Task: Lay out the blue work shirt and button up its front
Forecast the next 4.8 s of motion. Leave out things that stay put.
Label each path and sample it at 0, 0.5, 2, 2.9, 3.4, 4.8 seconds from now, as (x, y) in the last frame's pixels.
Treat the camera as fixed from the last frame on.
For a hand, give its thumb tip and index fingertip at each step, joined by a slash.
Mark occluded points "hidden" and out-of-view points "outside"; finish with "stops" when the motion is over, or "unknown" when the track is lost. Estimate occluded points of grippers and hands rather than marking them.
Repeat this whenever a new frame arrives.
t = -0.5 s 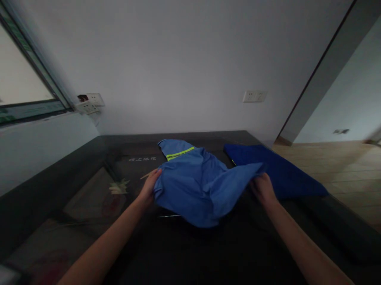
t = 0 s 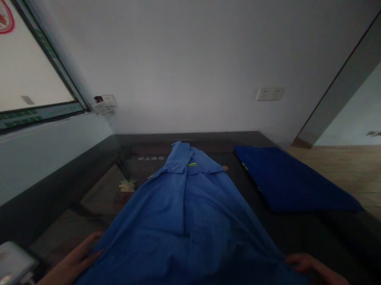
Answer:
left hand: (101, 253)/(106, 237) (124, 221)/(127, 214) (135, 167)/(134, 157) (183, 175)/(186, 169) (189, 165)/(188, 166) (190, 166)/(191, 166)

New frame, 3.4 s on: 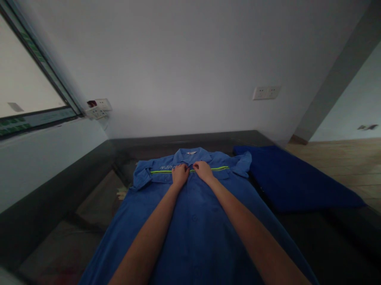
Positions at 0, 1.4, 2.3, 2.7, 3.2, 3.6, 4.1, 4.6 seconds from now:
blue work shirt with yellow reflective stripe: (193, 212) (195, 216) (195, 215) (195, 216) (195, 215) (193, 222) (193, 222) (191, 215)
left hand: (189, 168)/(188, 169) (191, 169)/(191, 169) (190, 170)/(192, 174) (193, 172)/(192, 173) (193, 172)/(193, 173) (171, 249)/(179, 226) (146, 256)/(141, 229) (147, 196)/(152, 183)
right hand: (195, 166)/(193, 168) (194, 171)/(193, 171) (197, 170)/(195, 171) (197, 169)/(195, 171) (197, 169)/(190, 162) (196, 171)/(192, 166) (208, 166)/(208, 164) (228, 176)/(229, 176)

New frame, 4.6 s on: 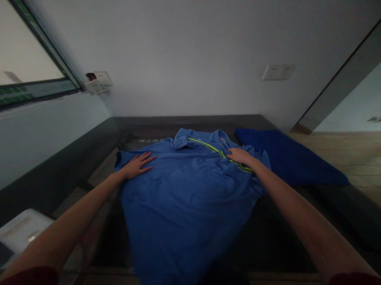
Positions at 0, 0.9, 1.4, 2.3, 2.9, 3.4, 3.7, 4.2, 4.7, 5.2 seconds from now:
left hand: (151, 168)/(156, 158) (211, 184)/(221, 176) (219, 175)/(226, 173) (221, 167)/(219, 171) (220, 169)/(221, 170) (221, 168)/(219, 173) (219, 166)/(219, 171) (220, 167)/(219, 172) (222, 168)/(221, 171) (218, 170)/(218, 172)
right hand: (227, 155)/(228, 155) (227, 167)/(227, 169) (228, 159)/(228, 163) (221, 166)/(224, 172) (223, 166)/(223, 168) (224, 165)/(222, 169) (222, 166)/(222, 170) (225, 166)/(223, 170) (225, 168)/(222, 170) (221, 173)/(220, 173)

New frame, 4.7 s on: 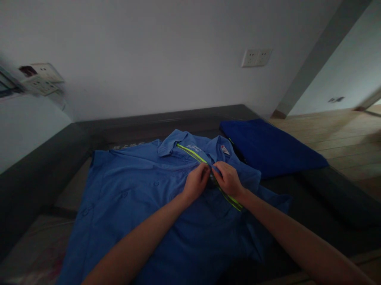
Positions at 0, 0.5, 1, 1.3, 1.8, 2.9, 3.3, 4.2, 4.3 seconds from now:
left hand: (209, 170)/(209, 174) (205, 173)/(206, 175) (206, 172)/(207, 172) (183, 176)/(184, 177) (184, 177)/(185, 177) (186, 174)/(184, 178) (186, 171)/(185, 176) (184, 172)/(183, 178) (184, 173)/(183, 178)
right hand: (212, 170)/(210, 172) (209, 175)/(208, 176) (217, 163)/(216, 166) (221, 159)/(218, 160) (191, 172)/(188, 166) (187, 170)/(188, 174) (187, 169)/(188, 171) (188, 170)/(190, 175) (188, 171)/(189, 175)

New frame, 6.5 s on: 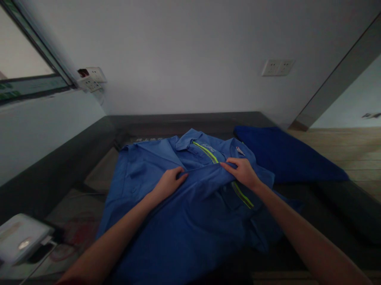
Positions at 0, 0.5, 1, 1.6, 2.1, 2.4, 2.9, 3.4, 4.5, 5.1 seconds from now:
left hand: (188, 174)/(187, 177) (196, 184)/(199, 186) (196, 191)/(196, 195) (194, 189)/(197, 192) (195, 190)/(196, 192) (195, 188)/(196, 193) (196, 189)/(195, 192) (194, 190)/(195, 193) (195, 191)/(197, 191) (183, 177)/(184, 181)
right hand: (221, 163)/(226, 171) (214, 181)/(210, 172) (199, 193)/(203, 198) (199, 189)/(200, 192) (198, 191)/(201, 196) (199, 192)/(200, 194) (201, 191)/(201, 195) (200, 194)/(202, 198) (201, 193)/(200, 197) (209, 180)/(213, 185)

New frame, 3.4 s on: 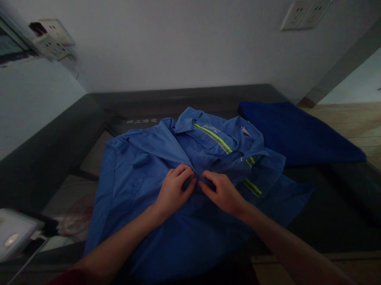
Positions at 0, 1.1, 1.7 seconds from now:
left hand: (194, 179)/(194, 182) (194, 180)/(197, 179) (180, 165)/(181, 169)
right hand: (200, 183)/(202, 187) (202, 182)/(200, 186) (211, 168)/(216, 173)

